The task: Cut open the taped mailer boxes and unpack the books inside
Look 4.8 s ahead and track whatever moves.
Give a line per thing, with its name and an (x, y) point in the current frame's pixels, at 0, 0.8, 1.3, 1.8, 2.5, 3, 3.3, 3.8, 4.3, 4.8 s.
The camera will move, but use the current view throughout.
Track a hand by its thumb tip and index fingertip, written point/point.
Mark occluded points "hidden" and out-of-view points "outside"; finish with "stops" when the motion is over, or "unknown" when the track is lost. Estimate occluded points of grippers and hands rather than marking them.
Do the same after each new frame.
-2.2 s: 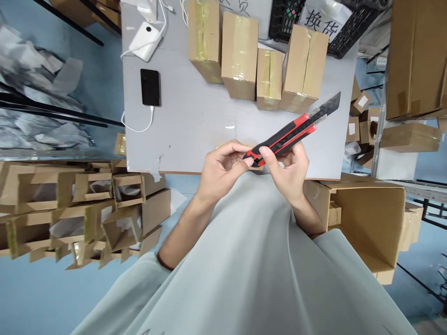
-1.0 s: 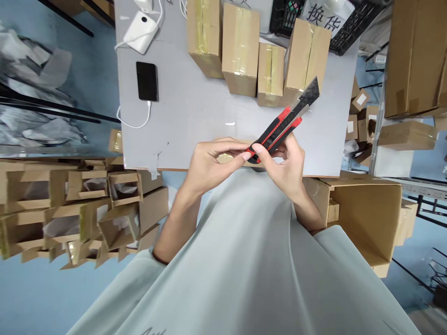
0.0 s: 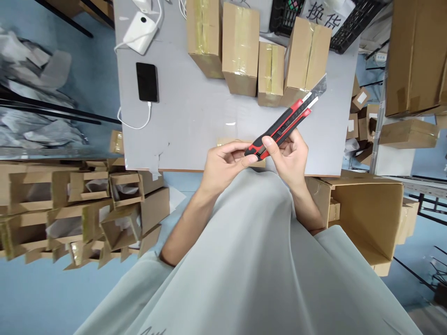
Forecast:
red and black utility knife: (285, 124) (289, 129) (300, 139) (302, 144) (298, 144) (298, 138) (284, 143) (252, 142) (248, 130) (249, 133)
left hand: (262, 158)/(257, 149) (267, 155)/(261, 146) (275, 156)/(266, 147) (281, 165)/(271, 155) (273, 164)/(265, 151) (266, 159)/(261, 139) (256, 158)/(253, 137) (231, 159)/(233, 135) (231, 160)/(236, 155) (232, 150)/(230, 146)
right hand: (262, 138)/(268, 134) (266, 139)/(269, 137) (271, 147)/(276, 144) (283, 150)/(282, 148) (285, 156)/(281, 141) (277, 156)/(279, 134) (260, 157)/(269, 136) (231, 158)/(254, 135) (234, 125)/(253, 139) (228, 131)/(246, 144)

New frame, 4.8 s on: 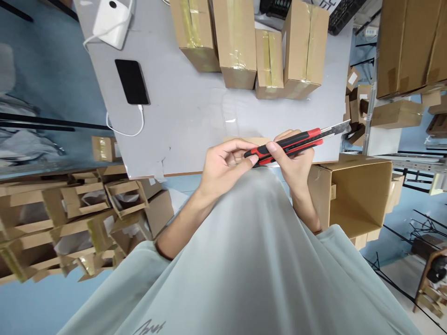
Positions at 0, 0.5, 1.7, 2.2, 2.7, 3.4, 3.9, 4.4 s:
small taped mailer box with white labels: (246, 144) (246, 144) (246, 144) (246, 144) (246, 144) (239, 146) (230, 142) (229, 137)
left hand: (265, 156)/(257, 151) (262, 156)/(261, 148) (259, 158)/(258, 156) (263, 154)/(261, 152) (225, 145)/(224, 138) (222, 151)/(213, 141) (205, 145)/(209, 146) (210, 148)/(209, 144)
right hand: (266, 141)/(271, 147) (268, 132)/(273, 137) (263, 152)/(257, 124) (267, 147)/(260, 120) (289, 144)/(290, 145) (261, 142)/(264, 136) (258, 139)/(258, 136) (254, 142)/(254, 140)

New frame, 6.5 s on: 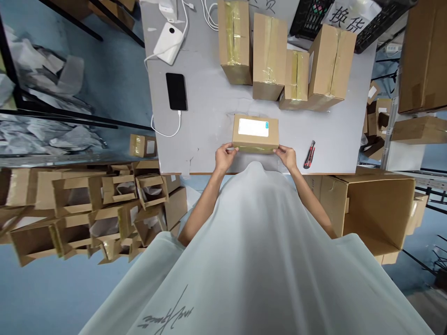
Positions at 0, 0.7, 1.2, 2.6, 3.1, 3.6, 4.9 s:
small taped mailer box with white labels: (256, 134) (253, 144) hidden (257, 139) (258, 146) (256, 141) (247, 145)
left hand: (238, 148)/(236, 146) (235, 142)/(235, 143) (260, 145)/(259, 142) (240, 157)/(242, 149) unknown

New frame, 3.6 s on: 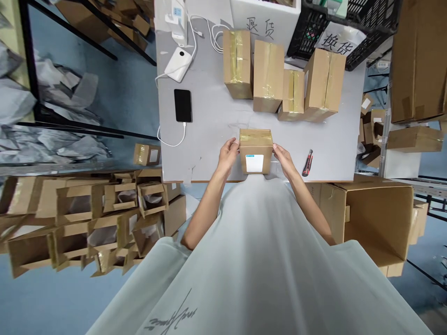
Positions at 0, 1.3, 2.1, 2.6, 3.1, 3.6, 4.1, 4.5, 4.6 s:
red and black utility knife: (308, 163) (308, 163) (308, 163) (308, 163) (308, 163) (301, 159) (269, 161) (265, 159) (264, 158)
small taped mailer box with white labels: (256, 151) (247, 155) (247, 155) (247, 155) (247, 155) (250, 154) (239, 153) (232, 152) (238, 153)
cardboard box with wide yellow tape: (237, 63) (237, 63) (239, 63) (280, 63) (275, 68) stops
tall cardboard box with clear tape: (268, 75) (268, 75) (268, 75) (301, 80) stops
short cardboard box with yellow tape: (293, 94) (293, 94) (293, 94) (321, 89) (327, 87) stops
large taped cardboard box: (324, 85) (324, 85) (324, 85) (354, 88) stops
left hand: (237, 141)/(237, 138) (222, 117)/(222, 114) (238, 79)/(226, 71) (269, 83)/(261, 75) (255, 112)/(248, 107) (268, 162)/(255, 141) (237, 159)/(228, 139) (209, 155)/(212, 148) (219, 156)/(219, 148)
right hand: (272, 144)/(267, 143) (286, 144)/(293, 140) (323, 119)/(328, 122) (350, 108)/(349, 112) (319, 141)/(320, 144) (299, 160)/(301, 160) (268, 152)/(269, 158) unknown

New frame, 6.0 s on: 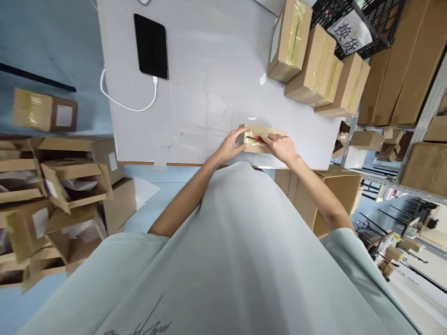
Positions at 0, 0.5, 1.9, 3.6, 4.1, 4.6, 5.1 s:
red and black utility knife: (260, 140) (259, 140) (261, 140) (299, 137) (298, 143) (287, 148) (273, 154)
small taped mailer box with white labels: (261, 140) (262, 140) (263, 140) (272, 140) (278, 144) stops
left hand: (248, 145)/(248, 129) (249, 146)/(249, 129) (247, 145)/(247, 129) (252, 145)/(243, 126) (263, 149)/(264, 133) stops
right hand: (268, 143)/(261, 137) (267, 143)/(261, 136) (270, 142)/(265, 141) (293, 139)/(289, 136) (295, 143)/(292, 136) unknown

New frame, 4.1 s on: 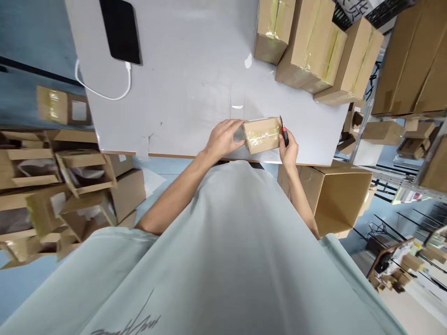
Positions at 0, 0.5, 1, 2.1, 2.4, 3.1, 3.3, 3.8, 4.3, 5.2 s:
red and black utility knife: (284, 134) (269, 139) (252, 146) (250, 146) (249, 142) (248, 153) (249, 152) (288, 150) (283, 143) (284, 155)
left hand: (245, 140)/(247, 122) (245, 141)/(248, 122) (245, 140)/(248, 124) (241, 142)/(248, 127) (241, 138)/(248, 122) (248, 126)/(250, 125) (247, 126)/(249, 125) (273, 143)/(277, 138) (272, 144)/(275, 139) (271, 151)/(272, 140)

